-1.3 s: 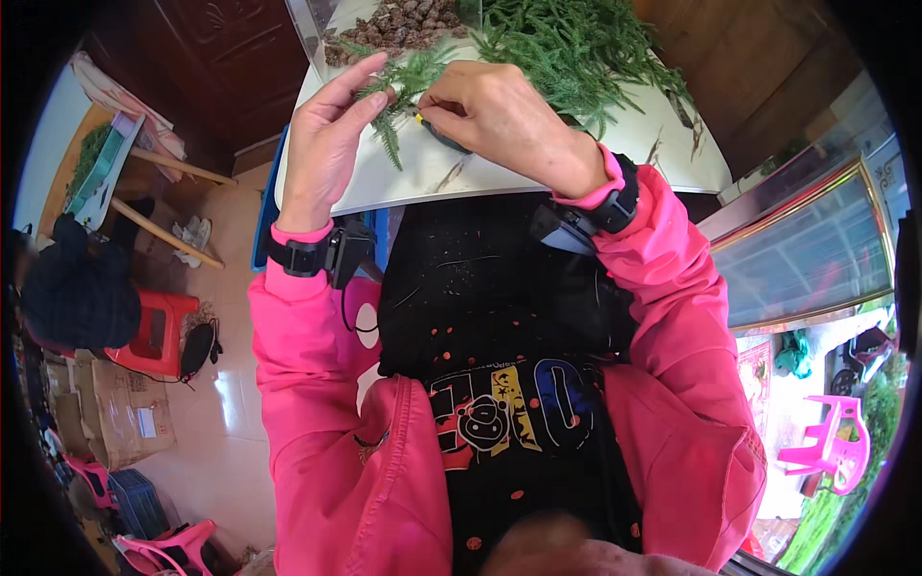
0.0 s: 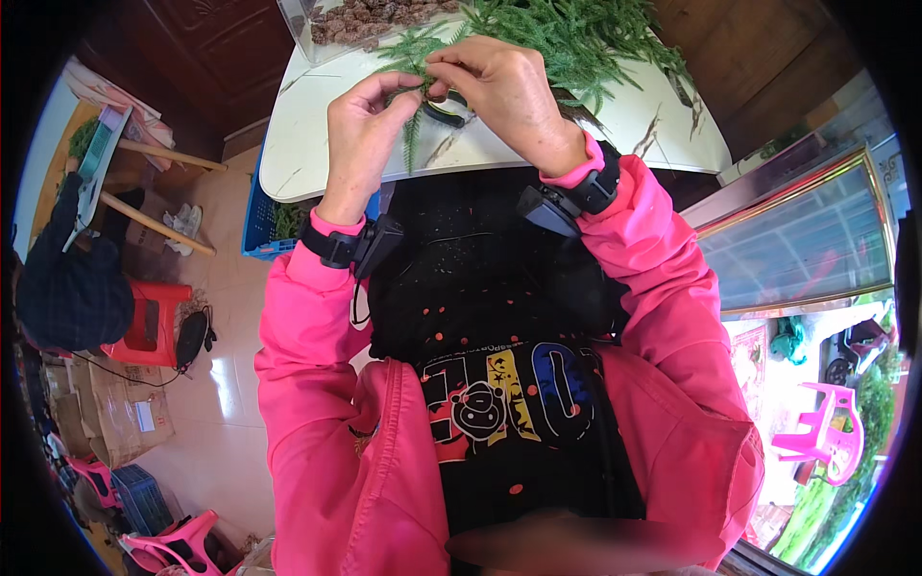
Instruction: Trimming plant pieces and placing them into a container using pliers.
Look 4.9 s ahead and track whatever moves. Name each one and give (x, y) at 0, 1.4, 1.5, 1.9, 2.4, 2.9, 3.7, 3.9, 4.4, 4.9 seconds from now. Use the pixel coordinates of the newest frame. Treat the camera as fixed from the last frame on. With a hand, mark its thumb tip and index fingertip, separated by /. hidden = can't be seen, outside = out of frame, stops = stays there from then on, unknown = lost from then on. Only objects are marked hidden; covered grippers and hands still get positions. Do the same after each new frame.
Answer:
green fir sprig with wired pine cone: (415, 104) (413, 103) (417, 118) (417, 124) (438, 128) (443, 120) (448, 131) (448, 124) (450, 127) (457, 125)
left hand: (421, 96)/(421, 81) (421, 97)/(421, 88) (419, 87)/(423, 79) (413, 93)/(425, 84) (439, 125)/(442, 101) (435, 128)/(439, 100) (447, 140)/(450, 111) (447, 132)/(450, 105) (445, 135)/(447, 110) (450, 132)/(456, 102)
right hand: (440, 68)/(437, 58) (436, 87)/(433, 81) (438, 86)/(432, 78) (440, 95)/(435, 84) (454, 105)/(448, 89) (455, 108)/(460, 105) (487, 128)/(466, 111) (472, 118)/(464, 102) (487, 110)/(468, 93) (482, 129)/(474, 113)

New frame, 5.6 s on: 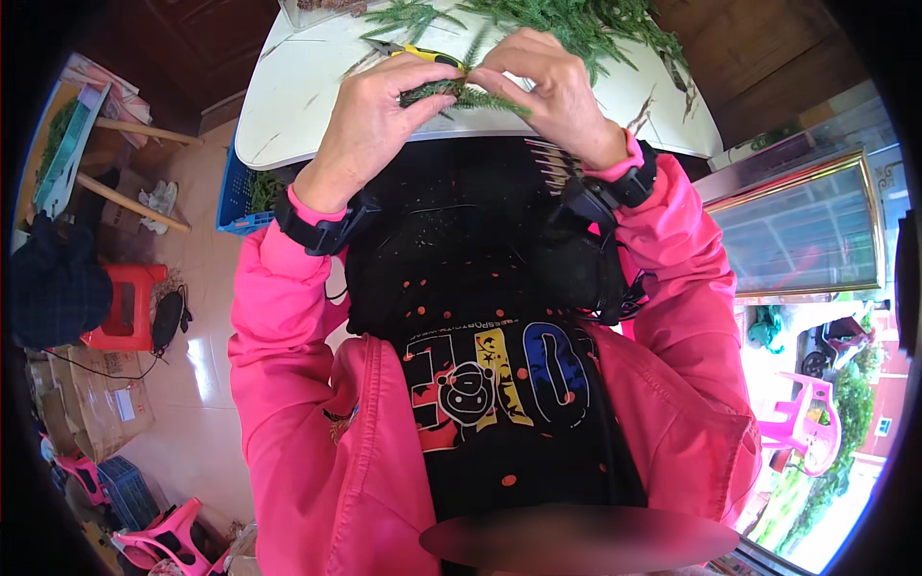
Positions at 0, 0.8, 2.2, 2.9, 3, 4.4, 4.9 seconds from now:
green fir sprig with wired pine cone: (455, 92) (462, 98) (468, 100) stops
left hand: (451, 98)/(456, 72) (450, 108)/(459, 84) (461, 108)/(466, 81) (457, 113)/(467, 90) (459, 108)/(466, 81) stops
right hand: (482, 87)/(474, 70) (506, 91)/(491, 71) (498, 99)/(493, 93) (511, 95)/(502, 72) (502, 101)/(498, 77) (513, 82)/(509, 63) (518, 77)/(513, 52)

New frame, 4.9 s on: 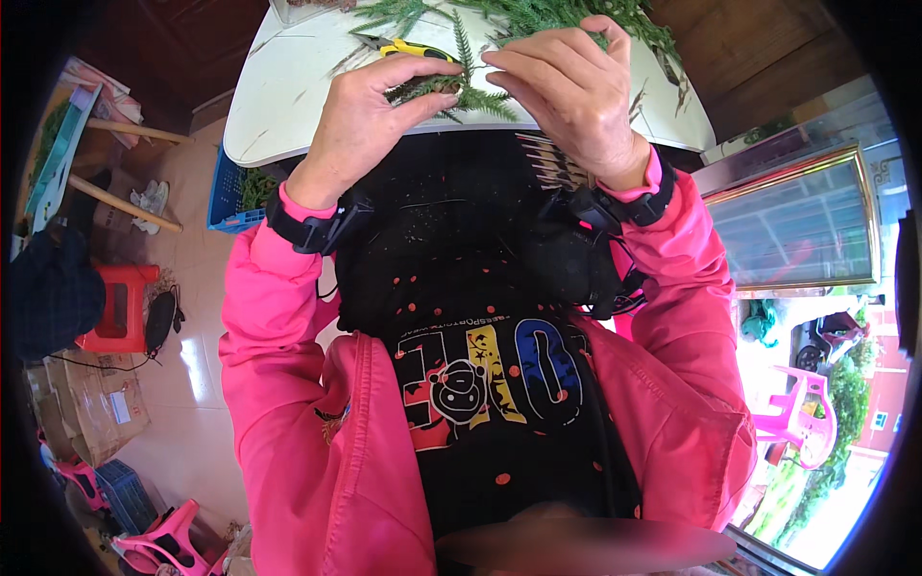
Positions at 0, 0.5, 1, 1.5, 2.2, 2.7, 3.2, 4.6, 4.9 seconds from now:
green fir sprig with wired pine cone: (455, 91) (447, 79) (324, 35) (324, 28) (353, 32) (344, 39) (353, 27) (269, 23) (174, 119)
yellow and black pliers: (399, 48) (399, 48) (402, 51) (452, 31) (439, 47) (428, 60) (439, 68) (445, 78) (452, 45)
left hand: (449, 100)/(454, 73) (442, 90)/(445, 61) (314, 21)/(321, 1) (325, 38)/(320, 12) (344, 43)/(345, 17) (355, 42)/(355, 16) (354, 39)/(351, 9) (250, 31)/(239, 8) (162, 127)/(161, 123)
right hand: (504, 67)/(499, 42) (496, 53)/(490, 38) (401, 71)/(430, 55) (471, 33)/(446, 43) (456, 72)/(462, 75) (455, 73)/(422, 81) (499, 104)/(423, 95) (496, 111)/(435, 101) (475, 66)/(450, 57)

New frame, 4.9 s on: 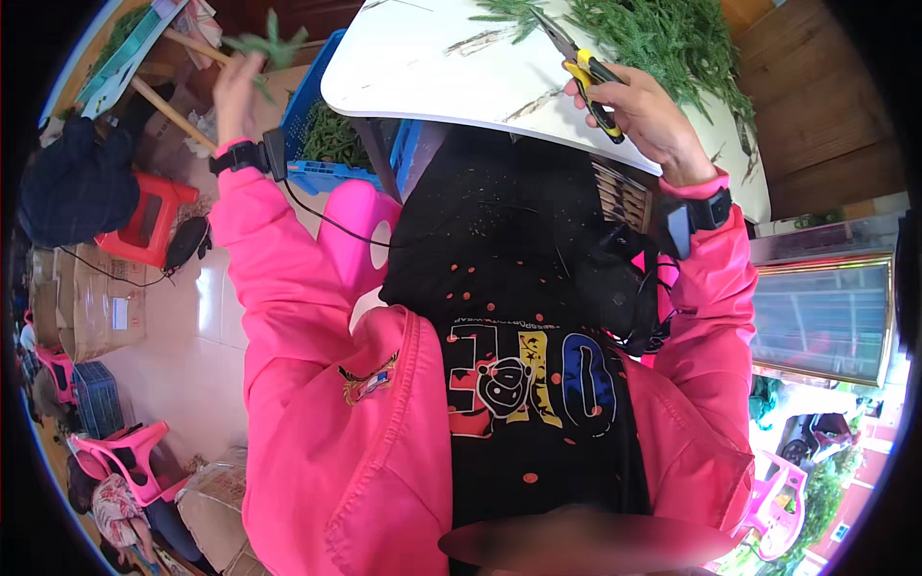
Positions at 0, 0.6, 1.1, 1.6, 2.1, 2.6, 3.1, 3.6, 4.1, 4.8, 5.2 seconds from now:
yellow and black pliers: (581, 66) (560, 72) stops
thin brown wire: hidden hidden hidden hidden hidden (691, 130) (662, 117) (658, 119) (597, 22) (505, 12) (516, 18)
left hand: (254, 51)/(253, 48) (297, 27)/(298, 17) (415, 27)/(419, 22) (408, 36)/(412, 31) (426, 38)/(429, 34) (477, 22)/(477, 16) outside outside outside outside outside
right hand: (589, 90)/(564, 74) (549, 87)/(556, 66) (661, 117)/(661, 116) (663, 141)/(668, 139) (702, 171)/(697, 170) (699, 149)/(689, 142) (674, 129)/(662, 127) (672, 127)/(661, 124) (617, 42)/(607, 34) (532, 22)/(530, 18) (541, 33)/(538, 29)

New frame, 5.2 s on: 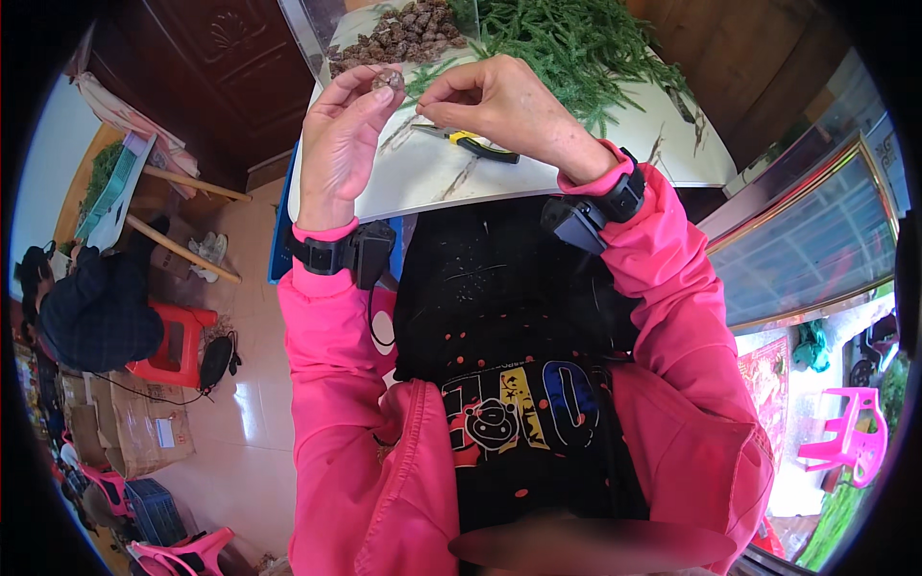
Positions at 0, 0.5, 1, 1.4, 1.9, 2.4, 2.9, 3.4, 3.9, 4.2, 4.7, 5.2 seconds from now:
green fir sprig: (422, 79) (422, 79) (422, 79) (422, 79) (422, 79) (422, 79) (422, 79) (422, 79) (422, 79) (448, 86) (419, 67) (402, 93)
small brown pine cone: (388, 82) (400, 90) (403, 91) (414, 98) (425, 109) (438, 106) (458, 116) (479, 90) (497, 69) (504, 79) (483, 98) (470, 129)
thin brown wire: (408, 107) (415, 104) (423, 102) (428, 98) (437, 93) (420, 86) (438, 91) (451, 98) (493, 48) (504, 57) (471, 72) (451, 93)
left hand: (379, 91)/(377, 65) (377, 87)/(390, 70) (374, 82)/(395, 73) (391, 88)/(410, 79) (397, 90)/(418, 89) (425, 90)/(444, 86) (451, 108)/(466, 111) (461, 115)/(477, 126) (428, 77)/(432, 68) (445, 84)/(439, 74) (406, 84)/(408, 77) (386, 99)/(393, 85)

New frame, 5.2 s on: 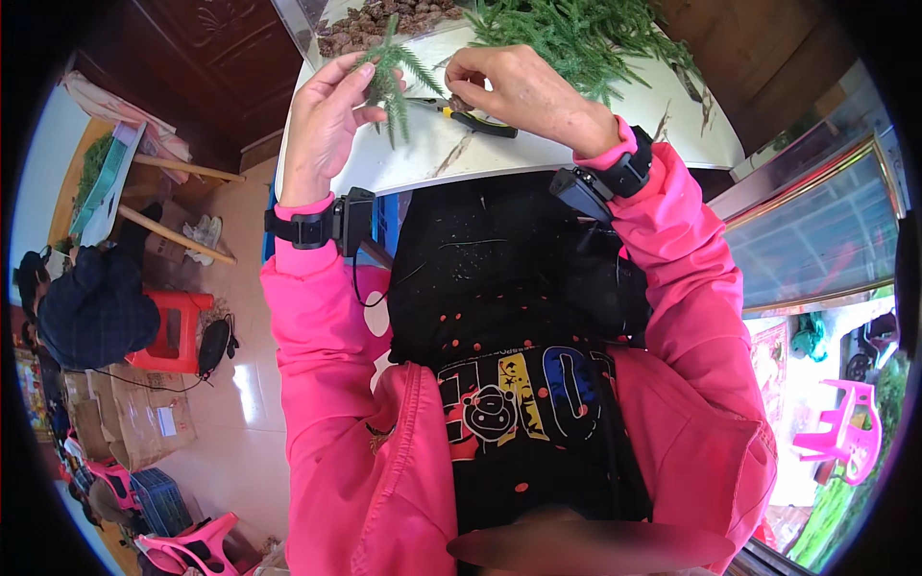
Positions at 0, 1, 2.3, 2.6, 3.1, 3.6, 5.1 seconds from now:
green fir sprig: (388, 65) (399, 86) (431, 134) (425, 149) (410, 129) (396, 112) (421, 120)
small brown pine cone: (461, 101) (485, 149) (476, 120) (475, 130) (459, 112) hidden hidden
thin brown wire: (441, 63) hidden (455, 86) (451, 94) hidden hidden hidden
left hand: (371, 71)/(379, 57) (381, 77)/(381, 54) (447, 105)/(451, 87) (447, 112)/(451, 101) (455, 106)/(452, 91) (446, 99)/(438, 80) (453, 106)/(458, 96)
right hand: (458, 82)/(458, 77) (477, 130)/(477, 123) (464, 88)/(464, 83) (461, 95)/(455, 96) (465, 92)/(460, 78) (462, 92)/(453, 78) (487, 105)/(468, 90)

